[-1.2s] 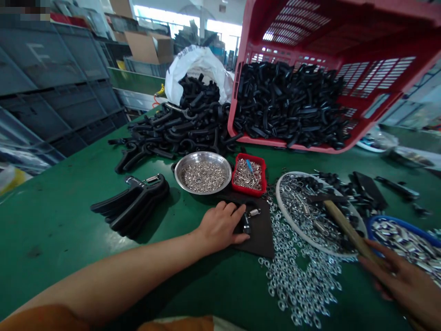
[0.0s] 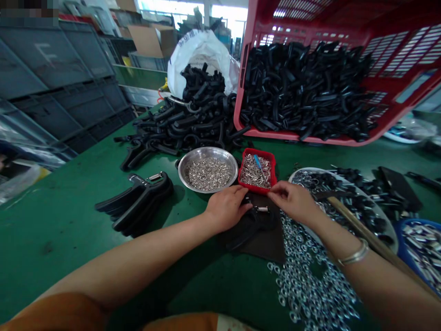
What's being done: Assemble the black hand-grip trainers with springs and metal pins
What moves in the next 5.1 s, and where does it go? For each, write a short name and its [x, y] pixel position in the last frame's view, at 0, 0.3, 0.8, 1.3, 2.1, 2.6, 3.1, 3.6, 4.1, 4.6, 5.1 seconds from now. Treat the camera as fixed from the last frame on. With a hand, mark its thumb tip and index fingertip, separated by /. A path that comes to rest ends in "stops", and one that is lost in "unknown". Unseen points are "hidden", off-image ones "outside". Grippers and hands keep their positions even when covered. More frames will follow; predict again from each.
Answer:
blue-handled tweezers: [259, 165] [258, 163] [278, 197] [285, 205] [277, 204] [270, 203] [306, 184] [282, 206] [274, 204] [269, 162] [265, 163]
left hand: [251, 204]/[248, 191] [251, 204]/[249, 191] [251, 204]/[248, 192] [250, 203]/[247, 192] [251, 201]/[247, 193] [251, 201]/[247, 194] [251, 200]/[247, 193] [251, 200]/[247, 193] [250, 199]/[246, 192] [223, 180]/[221, 175] [211, 177]/[211, 177]
right hand: [269, 193]/[269, 192] [260, 169]/[258, 166] [270, 199]/[274, 195] [274, 205]/[281, 202] [270, 203]/[274, 201] [259, 206]/[263, 200] [278, 190]/[289, 185] [268, 208]/[275, 204] [260, 206]/[263, 201] [265, 171]/[269, 171] [221, 177]/[220, 175]

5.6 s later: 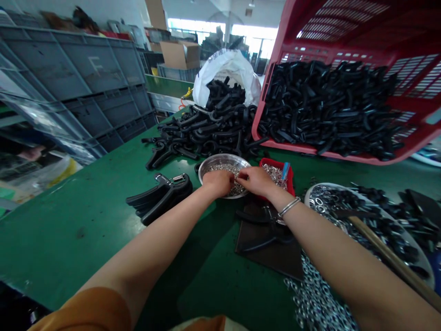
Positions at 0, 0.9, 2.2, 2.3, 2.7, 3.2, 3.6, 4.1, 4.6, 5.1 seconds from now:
black hand-grip trainer with spring: [266, 231] [269, 233] [269, 233] [270, 232] [263, 235] [263, 235] [263, 235] [260, 234] [258, 235] [257, 236]
left hand: [233, 183]/[232, 183] [268, 212]/[265, 210] [268, 215]/[262, 212] [267, 215]/[263, 212] [278, 208]/[276, 213] [277, 199]/[272, 212] [262, 206]/[265, 204] [260, 214]/[260, 211] stops
right hand: [239, 180]/[239, 182] [293, 222]/[290, 221] [299, 230]/[290, 223] [303, 232]/[289, 223] [290, 218]/[284, 212] [276, 207]/[274, 205] [281, 222]/[280, 225] [277, 225]/[276, 227] [276, 224]/[275, 226] [275, 226]/[271, 225]

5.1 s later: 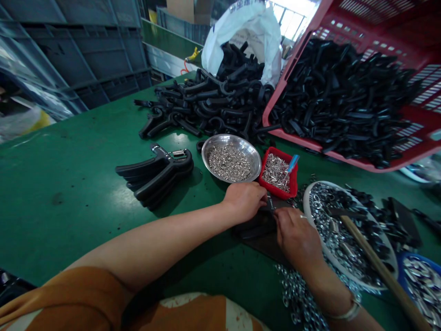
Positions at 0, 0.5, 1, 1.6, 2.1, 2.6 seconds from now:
wooden-handled hammer: [376, 259] [376, 259] [376, 259] [376, 259] [376, 259] [380, 268]
black hand-grip trainer with spring: [262, 225] [272, 225] [279, 226] [279, 225] [279, 226] [291, 227]
left hand: [266, 204]/[262, 201] [276, 206]/[275, 205] [277, 211]/[276, 211] [277, 212]/[272, 211] [275, 214]/[270, 212] [281, 231]/[284, 222]
right hand: [279, 217]/[274, 215] [283, 235]/[279, 218] [288, 241]/[281, 223] [288, 240]/[281, 223] [288, 242]/[281, 223] [389, 291]/[395, 295]

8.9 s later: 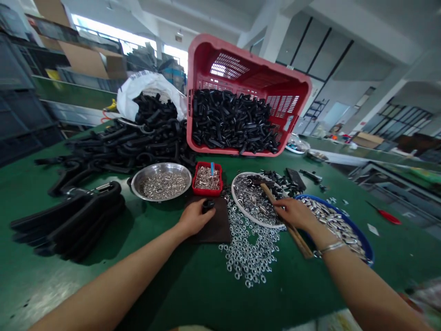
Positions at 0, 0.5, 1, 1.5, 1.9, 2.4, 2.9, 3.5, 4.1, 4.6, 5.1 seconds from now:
black plastic grip handle: [207, 206] [205, 207] [229, 221] [251, 232] [224, 205] [217, 214] [220, 224] [219, 220] [215, 213] [218, 215] [215, 216]
small metal hook screw: hidden hidden hidden [272, 220] [245, 207] [237, 208] [233, 194] [230, 199] [223, 197] [225, 197] [222, 196]
left hand: [212, 209]/[210, 210] [213, 210]/[210, 209] [232, 230]/[230, 225] [245, 236]/[248, 231] [238, 207]/[236, 207] [233, 207]/[230, 206] [233, 214]/[231, 212] [234, 215]/[232, 214] [219, 196]/[226, 203] stops
right hand: [278, 206]/[274, 204] [274, 199]/[271, 198] [268, 203]/[265, 207] [270, 207]/[268, 206] [249, 205]/[245, 203] [241, 206]/[238, 205] [235, 195]/[231, 192] [232, 200]/[226, 198] [242, 211]/[240, 212] [241, 206]/[239, 207] [225, 200]/[225, 200]

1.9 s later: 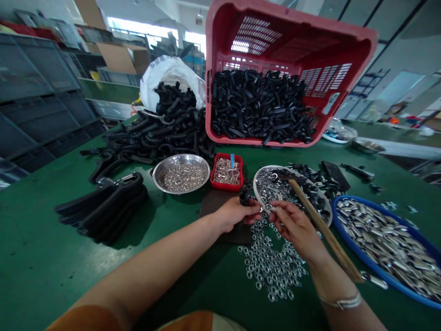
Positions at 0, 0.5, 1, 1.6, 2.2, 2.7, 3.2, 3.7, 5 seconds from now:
black plastic grip handle: [245, 204] [237, 213] [240, 225] [239, 221] [234, 212] [238, 215] [234, 215] [233, 214] [226, 206]
small metal hook screw: [271, 210] [261, 209] [258, 194] [253, 199] [244, 195] [246, 195] [243, 193] hidden [233, 181]
left hand: [261, 208]/[260, 207] [256, 207]/[252, 206] [255, 216]/[253, 213] [256, 218]/[254, 216] [240, 193]/[248, 202] [244, 196]/[249, 206] [242, 193]/[247, 203] [241, 191]/[245, 198] [233, 186]/[237, 197]
right hand: [276, 208]/[271, 204] [266, 208]/[262, 205] [260, 196]/[255, 191] [256, 202]/[248, 198] [266, 212]/[263, 212] [265, 207]/[263, 208] [247, 199]/[246, 198] [305, 186]/[303, 187] [252, 200]/[249, 200]

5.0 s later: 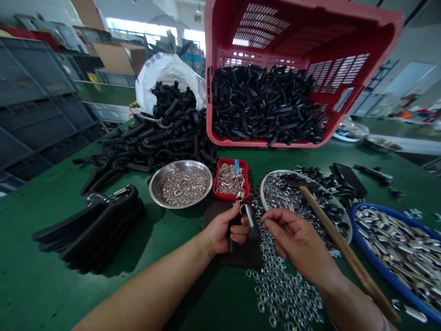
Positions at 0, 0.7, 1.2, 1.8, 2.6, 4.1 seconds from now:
black plastic grip handle: [232, 228] [232, 224] [231, 225] [239, 238] [222, 220] [226, 221]
metal coil spring: [249, 215] [246, 227] [263, 219] [249, 206] [234, 196] hidden
left hand: [240, 203]/[245, 215] [230, 194]/[236, 203] [235, 198]/[242, 207] [250, 212]/[249, 222] [220, 220]/[228, 222] [243, 198]/[242, 205]
right hand: [263, 222]/[259, 221] [252, 243]/[244, 232] [255, 225]/[254, 223] [251, 207]/[256, 208] [242, 244]/[229, 230] [253, 199]/[249, 214]

